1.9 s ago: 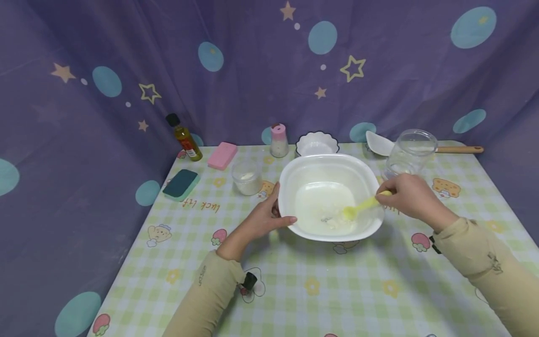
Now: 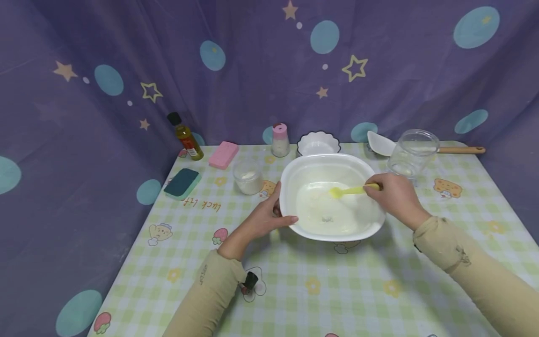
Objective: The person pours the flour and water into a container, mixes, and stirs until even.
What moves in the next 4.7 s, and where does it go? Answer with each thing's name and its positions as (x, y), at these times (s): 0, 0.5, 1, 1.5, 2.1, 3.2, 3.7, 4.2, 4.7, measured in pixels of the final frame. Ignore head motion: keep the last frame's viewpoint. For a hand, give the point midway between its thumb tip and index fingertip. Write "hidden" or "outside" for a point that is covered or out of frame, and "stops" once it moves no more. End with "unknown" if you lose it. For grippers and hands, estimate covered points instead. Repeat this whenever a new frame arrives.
yellow plastic spoon: (351, 191) (367, 200) (355, 218) (329, 211) (334, 191) (356, 212) (336, 214) (338, 197) (353, 191)
right hand: (359, 188) (375, 192) (361, 205) (337, 203) (341, 191) (361, 201) (342, 204) (346, 192) (360, 186)

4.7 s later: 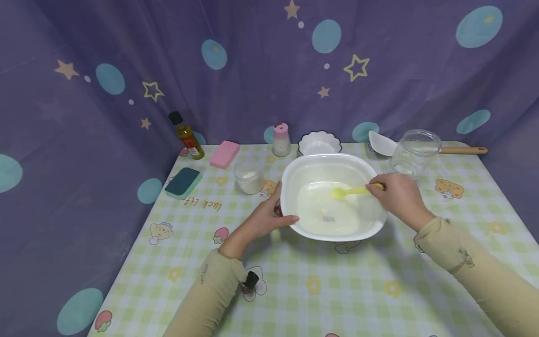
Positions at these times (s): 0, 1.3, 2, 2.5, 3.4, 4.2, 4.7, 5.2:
yellow plastic spoon: (355, 191) (339, 216) (331, 199) (346, 191) (364, 212) (332, 215) (330, 201) (347, 189)
right hand: (361, 186) (345, 209) (339, 194) (353, 187) (368, 206) (340, 208) (337, 197) (354, 186)

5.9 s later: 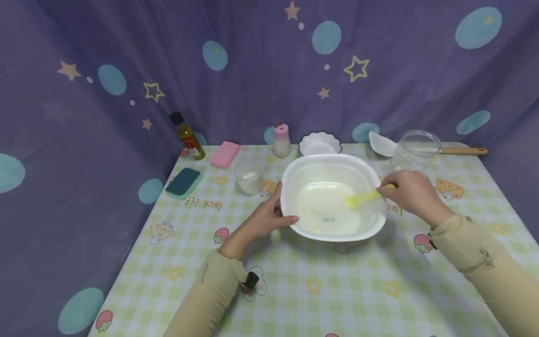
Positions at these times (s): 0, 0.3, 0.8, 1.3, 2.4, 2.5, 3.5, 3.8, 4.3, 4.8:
yellow plastic spoon: (367, 197) (364, 207) (340, 217) (331, 205) (365, 196) (366, 198) (328, 211) (333, 199) (354, 194) (368, 204)
right hand: (372, 191) (367, 199) (345, 209) (340, 199) (371, 192) (371, 194) (335, 208) (341, 197) (361, 191) (371, 200)

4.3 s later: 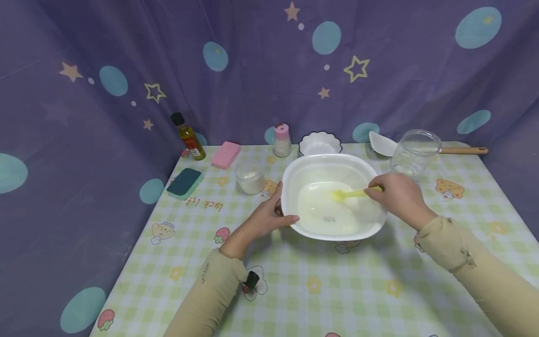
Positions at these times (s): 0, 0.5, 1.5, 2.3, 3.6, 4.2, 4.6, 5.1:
yellow plastic spoon: (354, 194) (368, 204) (335, 215) (345, 191) (354, 217) (329, 212) (328, 198) (341, 188)
right hand: (361, 191) (371, 199) (342, 210) (352, 190) (358, 208) (336, 206) (335, 195) (348, 186)

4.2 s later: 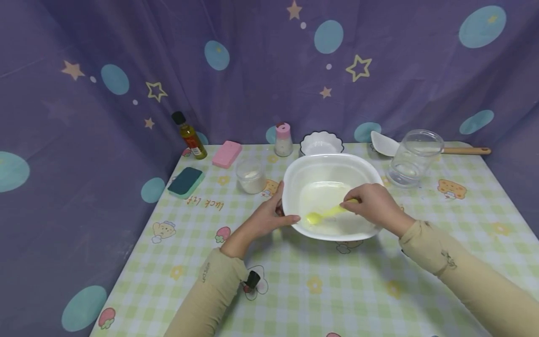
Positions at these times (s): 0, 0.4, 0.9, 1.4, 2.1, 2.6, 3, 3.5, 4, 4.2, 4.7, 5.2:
yellow plastic spoon: (330, 212) (330, 197) (343, 188) (361, 187) (372, 203) (351, 215) (335, 214) (331, 198) (348, 191) (355, 191) (370, 196) (365, 213)
right hand: (337, 206) (337, 195) (349, 186) (367, 184) (374, 195) (356, 206) (341, 207) (340, 196) (356, 190) (363, 189) (373, 194) (369, 207)

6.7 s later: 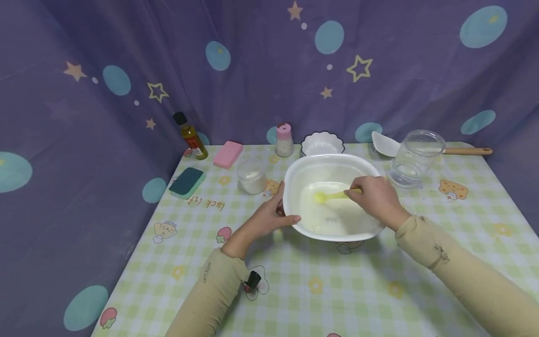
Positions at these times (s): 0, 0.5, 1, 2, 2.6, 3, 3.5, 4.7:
yellow plastic spoon: (336, 196) (357, 199) (372, 208) (331, 214) (329, 195) (345, 187) (363, 192) (331, 214)
right hand: (343, 194) (363, 197) (375, 205) (338, 210) (337, 195) (350, 190) (368, 191) (338, 210)

